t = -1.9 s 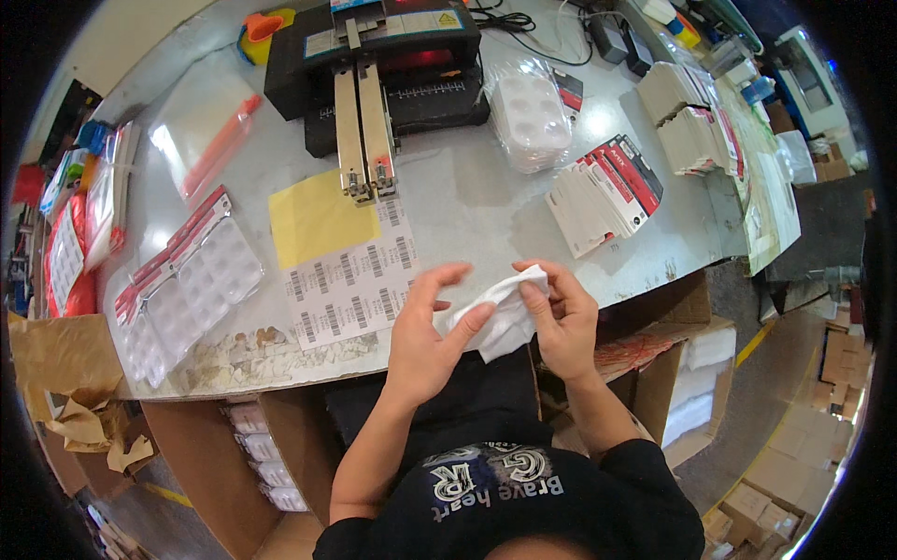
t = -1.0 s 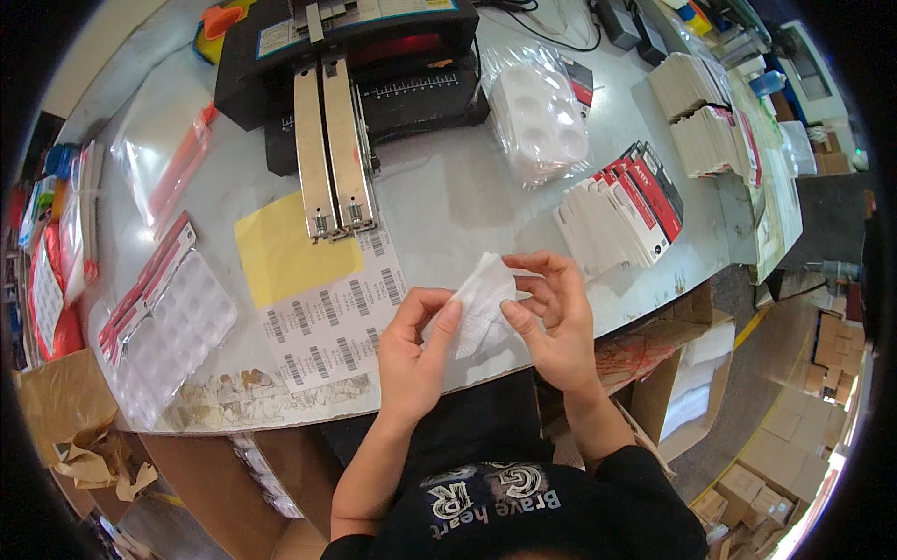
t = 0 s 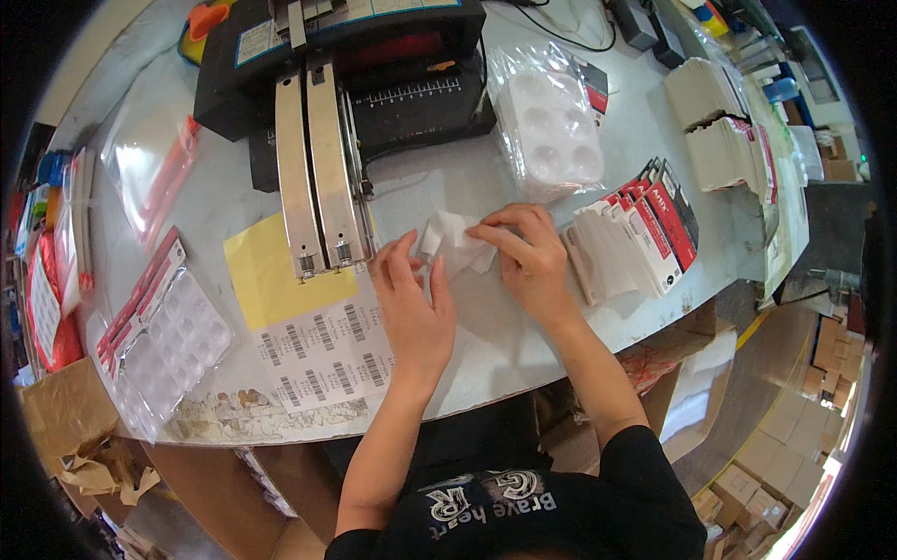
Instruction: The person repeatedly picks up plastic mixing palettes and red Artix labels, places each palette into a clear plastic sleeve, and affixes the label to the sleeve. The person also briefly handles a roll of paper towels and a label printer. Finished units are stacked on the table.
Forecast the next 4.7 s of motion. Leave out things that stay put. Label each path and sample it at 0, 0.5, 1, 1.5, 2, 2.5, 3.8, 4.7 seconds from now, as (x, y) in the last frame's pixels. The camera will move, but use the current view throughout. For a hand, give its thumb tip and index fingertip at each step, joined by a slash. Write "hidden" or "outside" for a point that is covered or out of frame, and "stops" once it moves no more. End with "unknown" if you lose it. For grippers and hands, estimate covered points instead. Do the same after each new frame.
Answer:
white paper towel: (455, 244) (452, 220) (469, 220) stops
white palette in clear sleeve: (552, 127) (552, 127) (552, 127) (552, 127) (552, 127) (552, 127) (592, 177) (348, 439)
red Artix header label: hidden hidden hidden hidden hidden hidden (658, 211) (347, 368)
left hand: (431, 262)/(416, 236) (447, 241)/(433, 217) (411, 343)/(405, 339) (436, 437)/(424, 461) (307, 409)/(300, 394) (200, 325)/(178, 302) (582, 247)/(511, 172) (349, 399)/(343, 400)
right hand: (506, 245)/(481, 230) (497, 251)/(478, 227) (511, 294)/(497, 295) (464, 397)/(481, 428) (456, 441)/(447, 451) (535, 370)/(519, 369) (617, 217)/(670, 177) (393, 365)/(421, 274)

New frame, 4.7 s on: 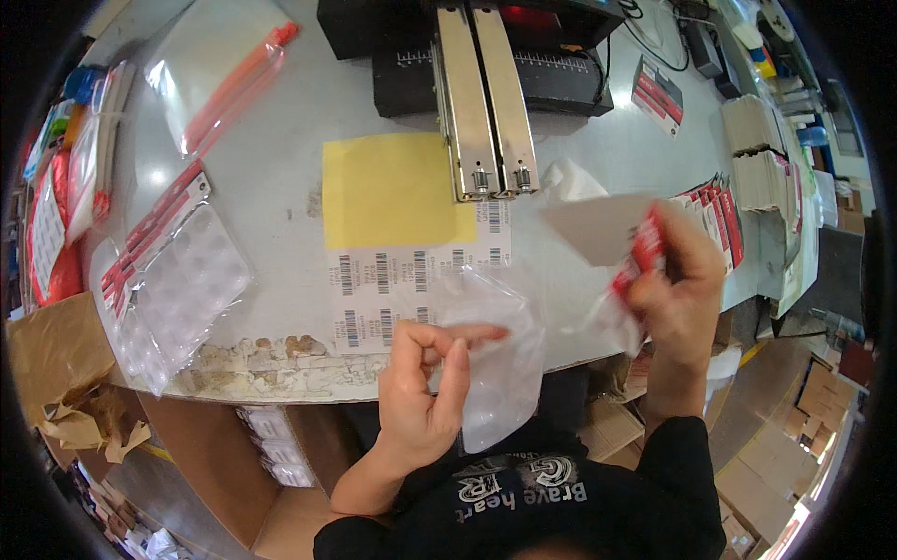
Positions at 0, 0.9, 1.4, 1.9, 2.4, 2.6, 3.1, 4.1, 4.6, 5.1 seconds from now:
white palette in clear sleeve: (499, 381) (477, 385) (477, 394) (474, 303) (283, 301) stops
white palette in clear sleeve: hidden hidden hidden (486, 365) (486, 365) (486, 365) (510, 394) (481, 384) (475, 346) (476, 340)
red Artix header label: (631, 266) (489, 281) (487, 287) (472, 174) (298, 206) stops
red Artix header label: hidden hidden hidden hidden (728, 216) (737, 221) (539, 303) (485, 271) (473, 232) (475, 218)
left hand: (467, 345)/(456, 347) (418, 329)/(428, 329) (410, 337)/(424, 340) (408, 216)/(420, 240) (245, 253)/(225, 257) (434, 326)/(416, 322) (477, 347)/(483, 334) (421, 307)/(437, 313) (409, 270)/(429, 285) (414, 246)/(435, 266)
right hand: (588, 291)/(611, 212) (551, 293)/(547, 290) (554, 324)/(551, 333) (530, 209)/(526, 220) (705, 221)/(732, 198) (705, 226)/(731, 209) (508, 317)/(526, 276) (546, 311)/(541, 318) (536, 266)/(531, 274) (534, 250)/(527, 256)

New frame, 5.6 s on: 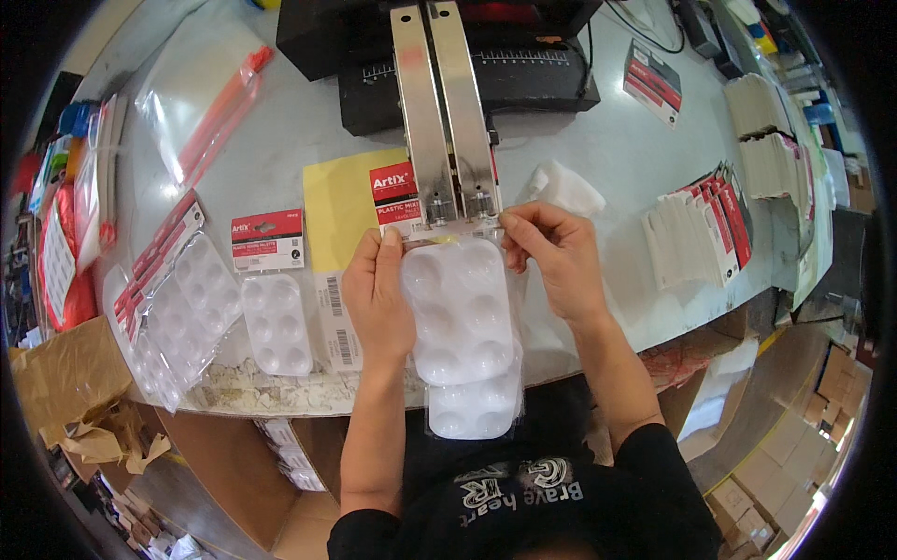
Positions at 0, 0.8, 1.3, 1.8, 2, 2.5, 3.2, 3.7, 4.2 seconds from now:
white palette in clear sleeve: (458, 312) (279, 338) (279, 338) (279, 338) (279, 338) (279, 338) hidden hidden hidden
white palette in clear sleeve: (474, 409) (497, 397) (504, 415) (472, 391) (471, 393) (463, 333) (278, 342) stops
white palette in clear sleeve: hidden hidden hidden hidden hidden (480, 408) (480, 408) (504, 394) (504, 402)
red Artix header label: (435, 196) (260, 260) stops
red Artix header label: hidden (658, 346) (522, 345) (469, 297) (467, 297) (442, 228) (238, 268) stops
red Artix header label: hidden hidden hidden hidden hidden hidden (735, 219) (569, 326) (520, 331)
left hand: (386, 241)/(409, 253) (461, 353)/(453, 339) (477, 363)/(479, 359) (404, 332)/(423, 330) (399, 336)/(418, 336) (386, 255)/(406, 274) (241, 299)/(217, 303) (463, 360)/(454, 351) (465, 364)/(470, 369)
right hand: (515, 226)/(507, 226) (623, 313)/(645, 263) (508, 361)/(541, 331) (541, 328)/(535, 326) (541, 329)/(538, 333) (511, 242)/(507, 255) (720, 209)/(743, 185) (553, 334)/(566, 274) (512, 353)/(532, 317)

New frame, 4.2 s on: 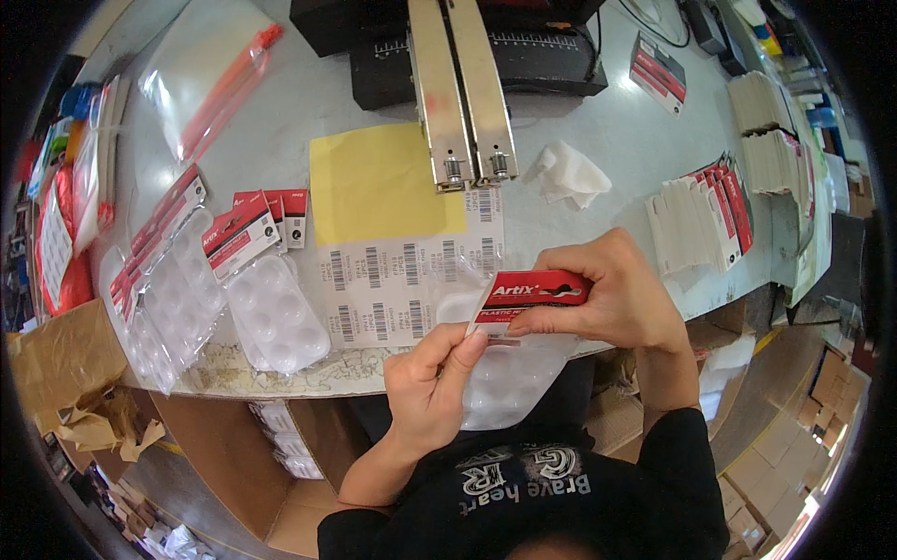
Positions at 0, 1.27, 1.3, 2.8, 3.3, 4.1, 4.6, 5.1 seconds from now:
white palette in clear sleeve: (510, 379) (472, 310) (472, 310) (225, 329) (225, 329) (225, 329) (225, 329) hidden
white palette in clear sleeve: hidden (487, 382) (487, 382) (499, 377) (469, 372) (465, 282) (468, 282) (228, 319)
red Artix header label: (530, 302) (453, 211) (452, 210) (212, 253) (212, 253) (212, 253) (212, 253) hidden
red Artix header label: hidden hidden hidden (527, 287) (461, 267) (444, 169) (445, 167) (196, 236)
left hand: (472, 339)/(475, 346) (401, 251)/(420, 270) (401, 250)/(421, 269) (468, 332)/(468, 329) (400, 310)/(415, 308) (392, 200)/(410, 222) (395, 201)/(410, 225) (171, 291)/(154, 291)
right hand: (520, 327)/(540, 292) (531, 235)/(523, 242) (530, 233)/(522, 240) (511, 318)/(530, 275) (532, 293)/(537, 276) (515, 195)/(506, 199) (520, 199)/(513, 202) (718, 198)/(737, 175)

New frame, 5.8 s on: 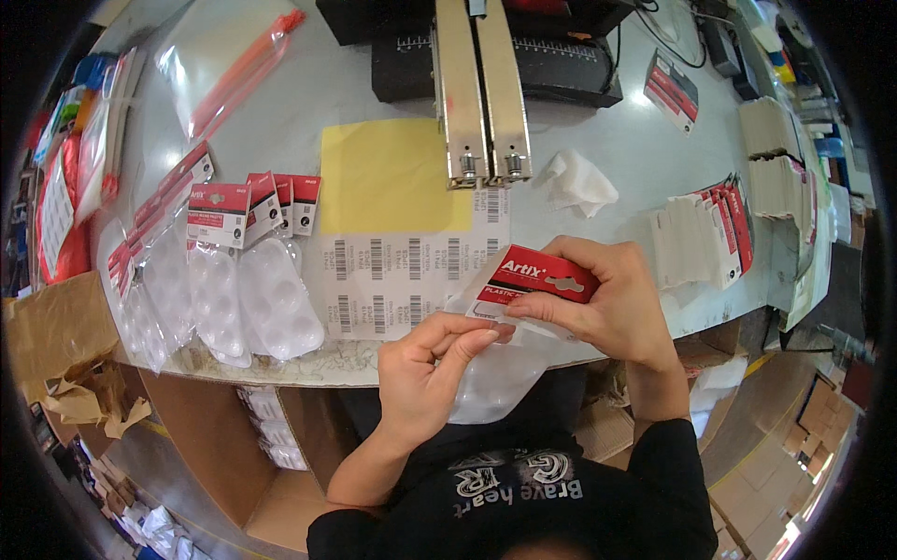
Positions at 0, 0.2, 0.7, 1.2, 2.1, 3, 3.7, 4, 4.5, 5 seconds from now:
white palette in clear sleeve: (498, 378) (499, 377) (464, 360) (481, 355) (229, 284) stops
red Artix header label: (535, 287) (522, 299) (467, 274) (463, 262) (211, 202) stops
left hand: (485, 335)/(489, 325) (481, 330)/(484, 324) (412, 294)/(426, 297) (410, 284)/(424, 301) (175, 223)/(155, 223) outside outside outside outside outside
right hand: (516, 312)/(537, 275) (511, 321)/(533, 295) (529, 311)/(528, 305) (537, 288)/(535, 299) (710, 214)/(740, 186) (693, 220)/(734, 190) (694, 220)/(735, 191) (694, 222)/(736, 191) (692, 229)/(738, 192) (690, 228)/(738, 194)

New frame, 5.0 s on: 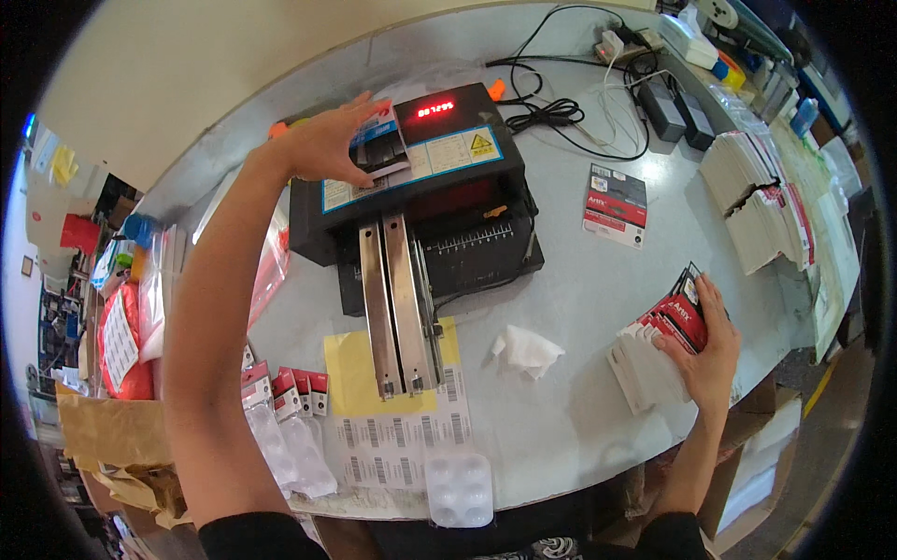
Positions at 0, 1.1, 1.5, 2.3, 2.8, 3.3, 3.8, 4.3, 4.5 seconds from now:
white palette in clear sleeve: (460, 487) (473, 482) (472, 505) (443, 489) (440, 488) (451, 469) (431, 455) (267, 452) (267, 452)
red Artix header label: (681, 311) (490, 444) (470, 444) (425, 420) (422, 420) (425, 399) (404, 378) (240, 396) (240, 396)
yellow sheet of barcode stickers: (397, 410) (397, 410) (397, 410) (397, 410) (397, 410) (397, 410) (397, 410) (414, 395) (412, 394)
left hand: (365, 172)/(386, 98) (459, 447)/(446, 442) (445, 471)/(455, 468) (390, 448)/(410, 453) (385, 447)/(401, 455) (380, 421)/(403, 428) (367, 413)/(377, 415) (439, 448)/(408, 421) (439, 453)/(416, 418)
right hand: (654, 345)/(702, 282) (472, 466)/(493, 394) (466, 466)/(485, 439) (487, 448)/(485, 447) (486, 451)/(483, 449) (481, 409)/(478, 413) (533, 382)/(520, 359) (691, 323)/(716, 281) (691, 317)/(710, 279)

